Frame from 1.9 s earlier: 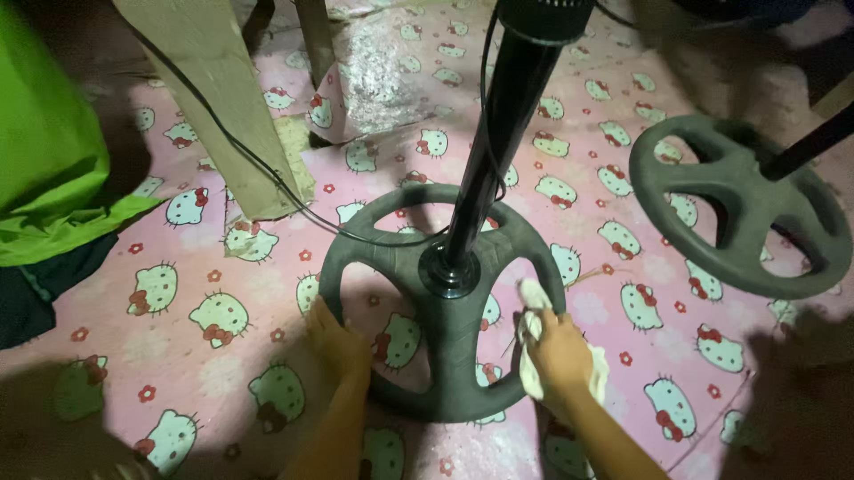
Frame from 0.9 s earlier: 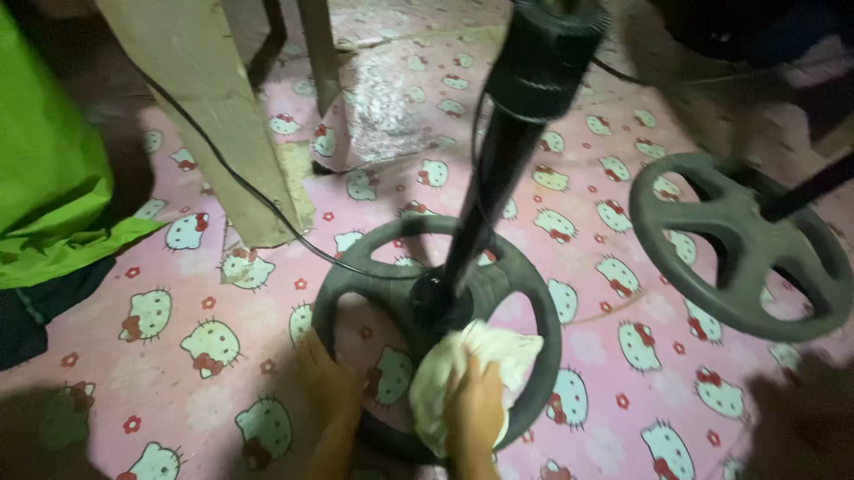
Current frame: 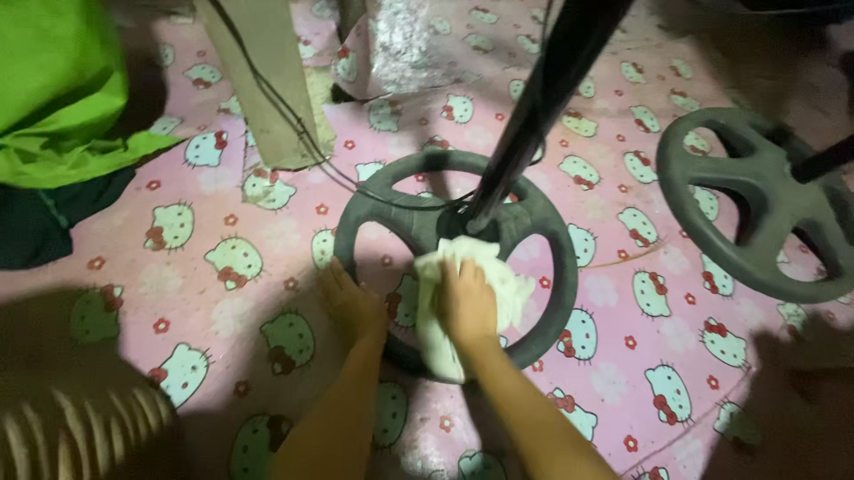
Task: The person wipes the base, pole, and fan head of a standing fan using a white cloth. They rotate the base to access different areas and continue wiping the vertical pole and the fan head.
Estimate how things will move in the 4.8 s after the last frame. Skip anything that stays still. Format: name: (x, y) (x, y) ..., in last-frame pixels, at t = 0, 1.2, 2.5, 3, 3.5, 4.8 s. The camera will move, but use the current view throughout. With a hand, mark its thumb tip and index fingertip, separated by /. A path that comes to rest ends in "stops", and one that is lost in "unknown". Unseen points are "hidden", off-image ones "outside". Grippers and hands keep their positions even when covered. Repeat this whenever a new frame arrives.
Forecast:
white cloth: (464, 300) (471, 336) (440, 254) (382, 242) (379, 289) (565, 299)
black standing fan with three-spoke base: (468, 227) (470, 240) (487, 234) (470, 234) (478, 239) (474, 241)
left hand: (363, 284)/(333, 258) (365, 284)/(334, 260) (369, 283)/(339, 263) (338, 279)/(310, 274) (320, 211)/(306, 211) (371, 280)/(340, 250)
right hand: (445, 293)/(448, 266) (459, 335)/(452, 297) (422, 229)/(427, 215) (341, 249)/(341, 236) (340, 303)/(336, 289) (554, 291)/(570, 264)

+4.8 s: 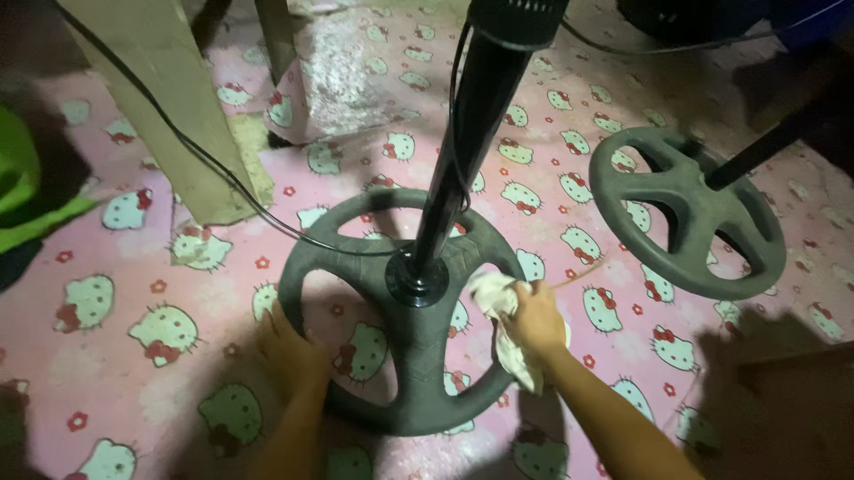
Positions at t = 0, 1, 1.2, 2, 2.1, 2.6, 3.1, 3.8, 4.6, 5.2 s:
white cloth: (514, 324) (441, 401) (400, 422) (446, 339) (457, 343) (476, 388) (455, 348) (477, 383) (475, 364) (448, 322)
black standing fan with three-spoke base: (418, 275) (388, 293) (366, 294) (364, 287) (364, 291) (407, 284) (414, 277) stops
left hand: (312, 328)/(274, 300) (277, 332)/(250, 299) (262, 352)/(235, 346) (294, 323)/(278, 318) (297, 317)/(282, 323) (337, 273)/(329, 282) (391, 306)/(344, 262) (393, 319)/(343, 266) (414, 317)/(369, 255) (445, 301)/(372, 248)
right hand: (502, 317)/(514, 288) (438, 422)/(464, 387) (392, 437)/(410, 402) (445, 315)/(449, 285) (462, 331)/(463, 306) (482, 381)/(488, 344) (458, 362)/(447, 325) (477, 410)/(464, 376) (473, 375)/(480, 333) (459, 276)/(477, 269)

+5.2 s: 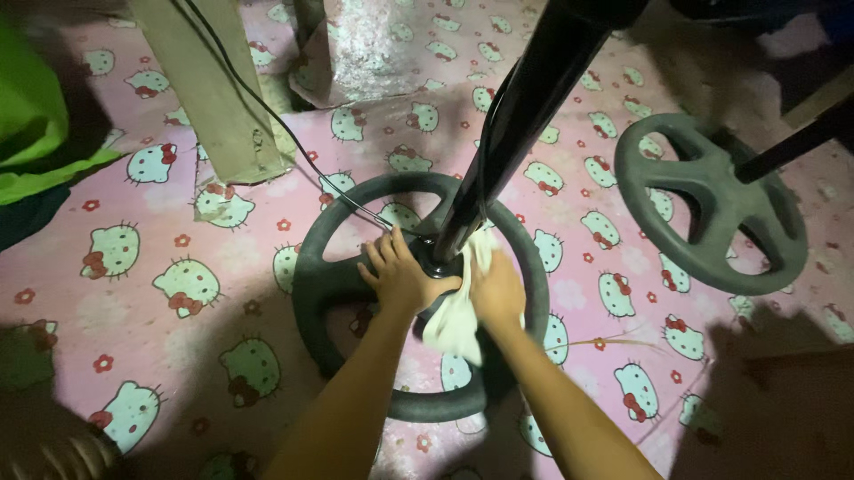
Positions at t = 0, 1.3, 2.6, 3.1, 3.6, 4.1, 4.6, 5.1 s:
white cloth: (462, 304) (520, 324) (505, 392) (505, 230) (470, 266) (455, 280) (466, 261) (461, 266)
black standing fan with three-spoke base: (436, 259) (421, 259) (424, 261) (422, 257) (422, 261) (417, 256) (423, 261) (427, 263)
left hand: (460, 283)/(391, 226) (431, 300)/(412, 231) (444, 292)/(396, 232) (442, 290)/(391, 225) (443, 293)/(396, 228) (439, 294)/(396, 227) (438, 298)/(403, 234) (436, 289)/(405, 232)
right hand: (475, 260)/(494, 253) (526, 317)/(527, 294) (523, 398)/(510, 363) (483, 210)/(499, 194) (475, 252)/(472, 230) (457, 261)/(464, 244) (447, 233)/(456, 211) (462, 275)/(466, 242)

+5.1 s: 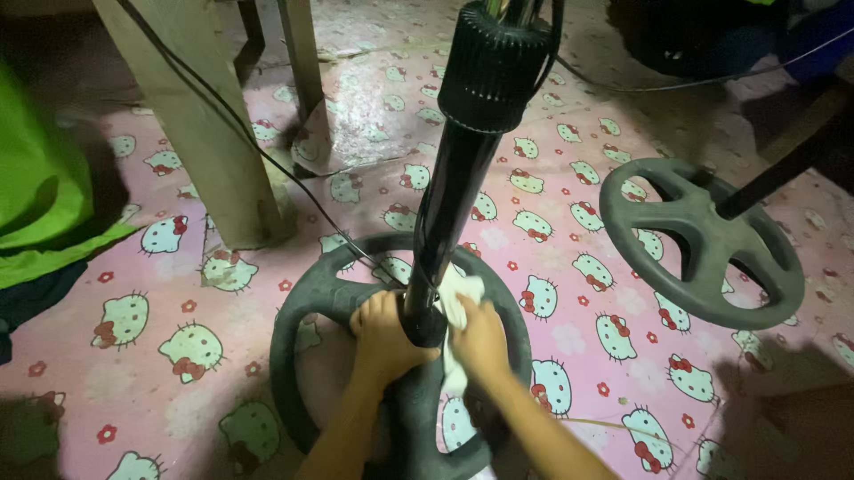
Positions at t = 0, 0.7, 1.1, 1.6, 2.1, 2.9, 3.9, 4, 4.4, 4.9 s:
white cloth: (458, 320) (461, 322) (492, 297) (509, 345) (475, 270) (455, 305) (511, 298) (513, 313) (506, 331) (478, 428)
left hand: (434, 345)/(400, 291) (451, 343)/(409, 290) (448, 350)/(405, 300) (449, 339)/(400, 298) (448, 337)/(397, 297) (441, 335)/(398, 300) stops
right hand: (459, 328)/(460, 296) (440, 296)/(441, 280) (504, 293)/(500, 268) (509, 331)/(518, 302) (457, 273)/(488, 244) (445, 314)/(458, 299) (521, 298)/(533, 279) (521, 314)/(535, 293) (523, 333)/(526, 306) (511, 452)/(497, 415)

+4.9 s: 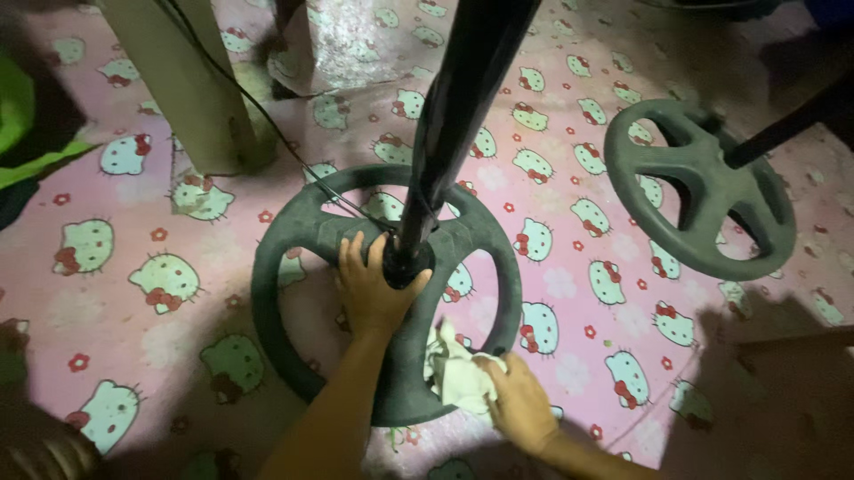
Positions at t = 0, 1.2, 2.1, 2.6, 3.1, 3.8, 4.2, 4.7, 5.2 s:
white cloth: (462, 369) (452, 251) (446, 244) (461, 256) (456, 267) (487, 236) (511, 335) (502, 338) (410, 423)
left hand: (430, 273)/(385, 234) (425, 274)/(380, 235) (424, 271)/(381, 233) (424, 269)/(383, 234) (424, 270)/(382, 235) (423, 270)/(381, 235) (423, 269)/(380, 234) (426, 270)/(381, 234) (417, 307)/(382, 229)
right hand: (493, 392)/(481, 358) (451, 262)/(462, 244) (446, 235)/(432, 214) (471, 265)/(459, 242) (453, 266)/(468, 247) (491, 232)/(497, 215) (515, 338)/(517, 310) (516, 356)/(507, 318) (422, 435)/(386, 426)

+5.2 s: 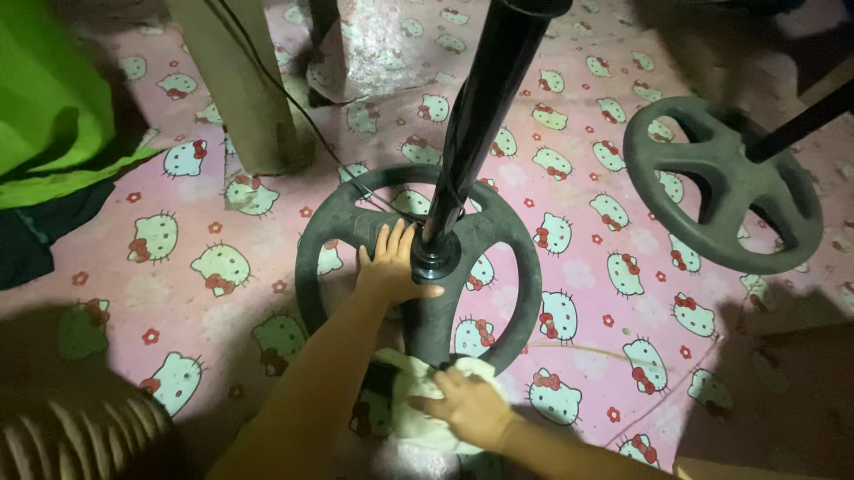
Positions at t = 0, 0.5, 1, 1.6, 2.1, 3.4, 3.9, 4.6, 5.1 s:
white cloth: (430, 400) (431, 388) (602, 440) (569, 461) (499, 405) (423, 348) (431, 349) (500, 323) (425, 305)
left hand: (438, 297)/(409, 226) (429, 293)/(424, 233) (428, 292)/(419, 229) (427, 291)/(423, 229) (427, 293)/(420, 231) (412, 289)/(420, 231) (413, 285)/(418, 228) (409, 289)/(418, 234) (408, 280)/(417, 230)
right hand: (440, 411)/(408, 401) (449, 410)/(422, 380) (569, 391)/(572, 372) (545, 410)/(549, 405) (474, 385)/(474, 368) (402, 332)/(410, 306) (439, 343)/(437, 310) (502, 319)/(508, 291) (389, 335)/(400, 303)

